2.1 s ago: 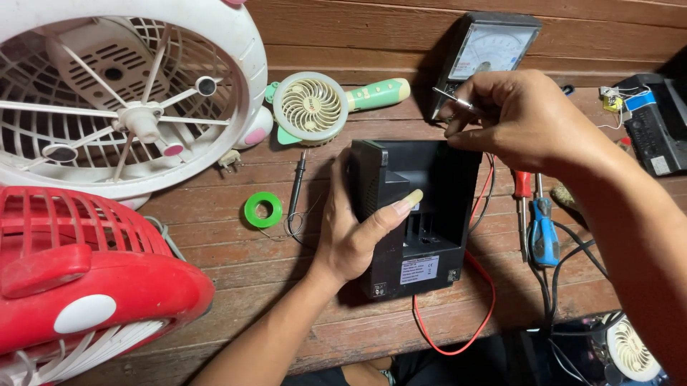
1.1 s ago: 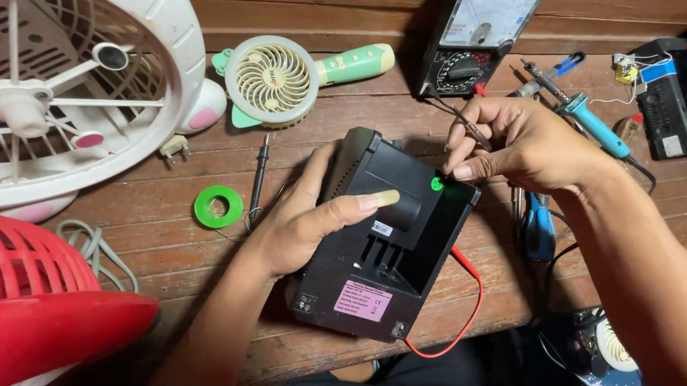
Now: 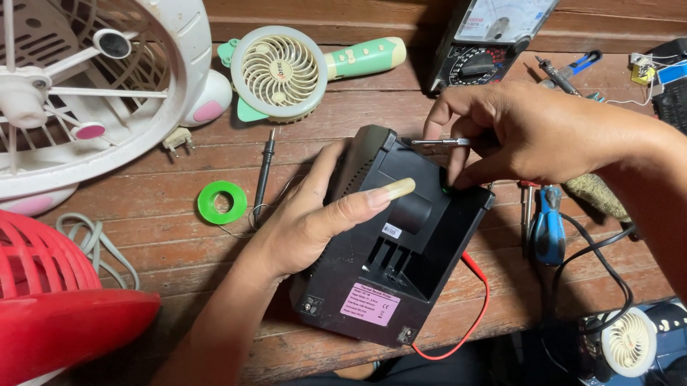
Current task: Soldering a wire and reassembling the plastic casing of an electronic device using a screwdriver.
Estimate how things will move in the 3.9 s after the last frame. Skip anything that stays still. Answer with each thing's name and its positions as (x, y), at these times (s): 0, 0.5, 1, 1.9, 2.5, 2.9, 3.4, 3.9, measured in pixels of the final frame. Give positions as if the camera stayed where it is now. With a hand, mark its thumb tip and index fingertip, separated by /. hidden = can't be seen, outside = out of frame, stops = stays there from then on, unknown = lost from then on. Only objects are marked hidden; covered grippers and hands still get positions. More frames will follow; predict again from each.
black thermal receipt printer: (389, 237) (390, 236) (390, 236) (387, 239) (393, 259) (390, 256) (394, 257) (396, 258)
small silver precision screwdriver: (451, 143) (449, 140) (447, 147) (522, 99) (567, 244) (581, 242) (539, 216) (530, 210)
left hand: (385, 196)/(387, 153) (387, 191)/(390, 156) (385, 192)/(385, 146) (381, 193)/(381, 154) (380, 215)/(386, 171) (376, 215)/(384, 167) (384, 215)/(383, 171) (383, 215)/(383, 172)
right hand: (452, 188)/(437, 161) (464, 182)/(449, 144) (466, 175)/(439, 146) (508, 131)/(517, 80) (608, 259)/(592, 256) (589, 255)/(595, 230) (543, 212)/(558, 208) (528, 203)/(538, 204)

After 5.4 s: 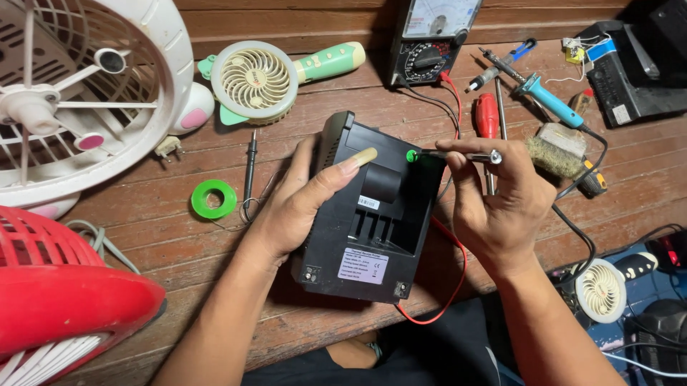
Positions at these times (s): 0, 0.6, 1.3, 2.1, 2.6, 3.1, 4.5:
black thermal receipt printer: (369, 209) (365, 207) (366, 205) (371, 205) (371, 204) (373, 206) (355, 188)
small silver precision screwdriver: (462, 155) (459, 145) (453, 144) (455, 145) (451, 139) (453, 147) (515, 163)
left hand: (353, 164)/(353, 143) (345, 153)/(330, 123) (343, 155)/(327, 121) (347, 162)/(349, 129) (348, 163)/(347, 119) (349, 166)/(351, 122) (305, 143)/(335, 131)
right hand: (456, 150)/(460, 150) (445, 143)/(463, 149) (443, 132)/(480, 147) (434, 151)/(467, 129) (445, 151)/(470, 127) (450, 150)/(469, 145) (525, 149)/(520, 160)

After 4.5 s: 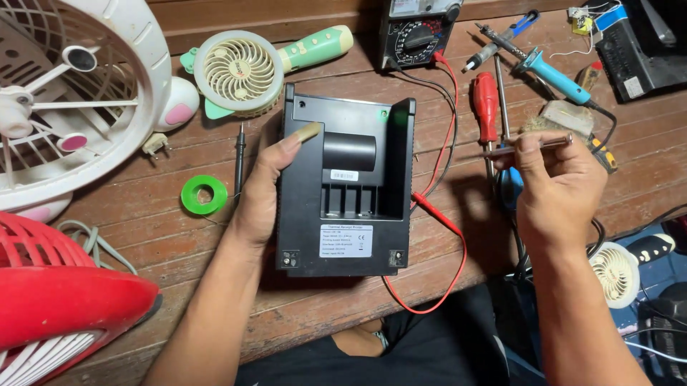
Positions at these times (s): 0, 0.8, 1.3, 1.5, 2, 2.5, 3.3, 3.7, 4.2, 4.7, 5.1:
black thermal receipt printer: (346, 182) (345, 199) (337, 208) (344, 219) (354, 242) stops
small silver precision screwdriver: (515, 149) (433, 135) (436, 139) (458, 127) (409, 122) (390, 126) (381, 120) (383, 117) (377, 122) (371, 128) (376, 124)
left hand: (290, 139)/(324, 124) (311, 155)/(321, 109) (302, 165)/(321, 113) (318, 176)/(342, 125) (336, 196)/(365, 149) (340, 188)/(365, 150) (345, 186)/(364, 145) (347, 184)/(364, 145) (345, 184)/(364, 143) (340, 179)/(361, 142) (341, 178)/(361, 145)
right hand: (524, 133)/(520, 146) (415, 153)/(425, 148) (427, 156)/(430, 152) (423, 140)/(428, 140) (380, 148)/(380, 146) (365, 153)/(371, 143) (369, 148)/(376, 140) (369, 146)/(375, 136) (367, 140)/(379, 136) (369, 142)/(382, 136) (365, 145)/(384, 135)

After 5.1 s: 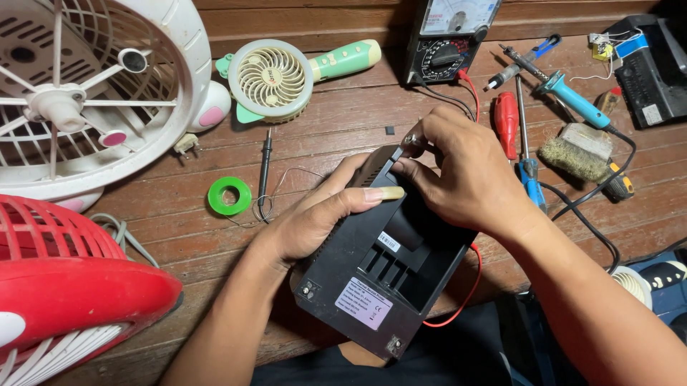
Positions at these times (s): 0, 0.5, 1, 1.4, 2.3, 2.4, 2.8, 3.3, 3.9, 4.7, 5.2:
black thermal receipt printer: (385, 253) (387, 251) (382, 276) (385, 229) (338, 123) (327, 123) (341, 127) (377, 82) (347, 78) (337, 89) (333, 90)
small silver precision screwdriver: (409, 143) (436, 131) (432, 192) (434, 192) (436, 193) (436, 193) (525, 187) (576, 96) (500, 132) (467, 136) (459, 134)
left hand: (377, 195)/(393, 162) (380, 193)/(394, 156) (367, 209)/(401, 175) (274, 132)/(354, 136) (335, 151)/(277, 102) (320, 150)/(265, 103) (317, 153)/(280, 104) (375, 84)/(318, 50) (341, 84)/(292, 64) (336, 88)/(279, 73) (327, 90)/(280, 77)
right hand: (396, 162)/(417, 153) (412, 152)/(416, 150) (416, 221)/(392, 212) (439, 190)/(422, 192) (421, 173)/(401, 193) (453, 180)/(410, 171) (552, 170)/(507, 160) (622, 75)/(586, 83) (488, 128)/(522, 115) (456, 132)/(494, 119) (447, 129)/(486, 120)

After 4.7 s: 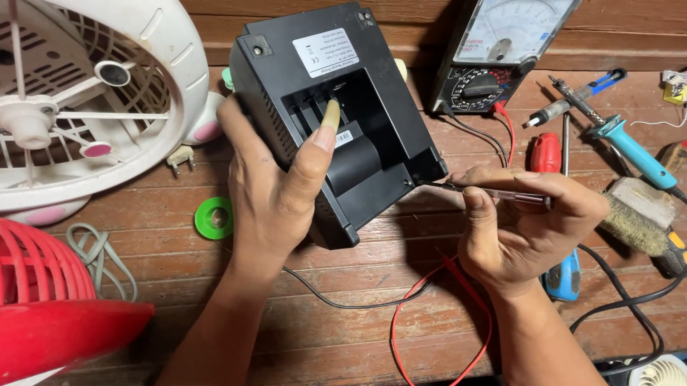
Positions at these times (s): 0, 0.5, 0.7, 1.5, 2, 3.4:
small silver precision screwdriver: (494, 193) (483, 189) (481, 188) (477, 192) (478, 192) (467, 190)
left hand: (333, 124)/(272, 96) (323, 124)/(272, 101) (321, 124)/(271, 97) (326, 133)/(271, 111) (332, 141)/(272, 105) (346, 146)/(275, 103)
right hand: (480, 185)/(531, 178) (470, 180)/(520, 178) (469, 180)/(520, 180) (458, 186)/(509, 178) (454, 188)/(516, 171) (479, 193)/(523, 193)

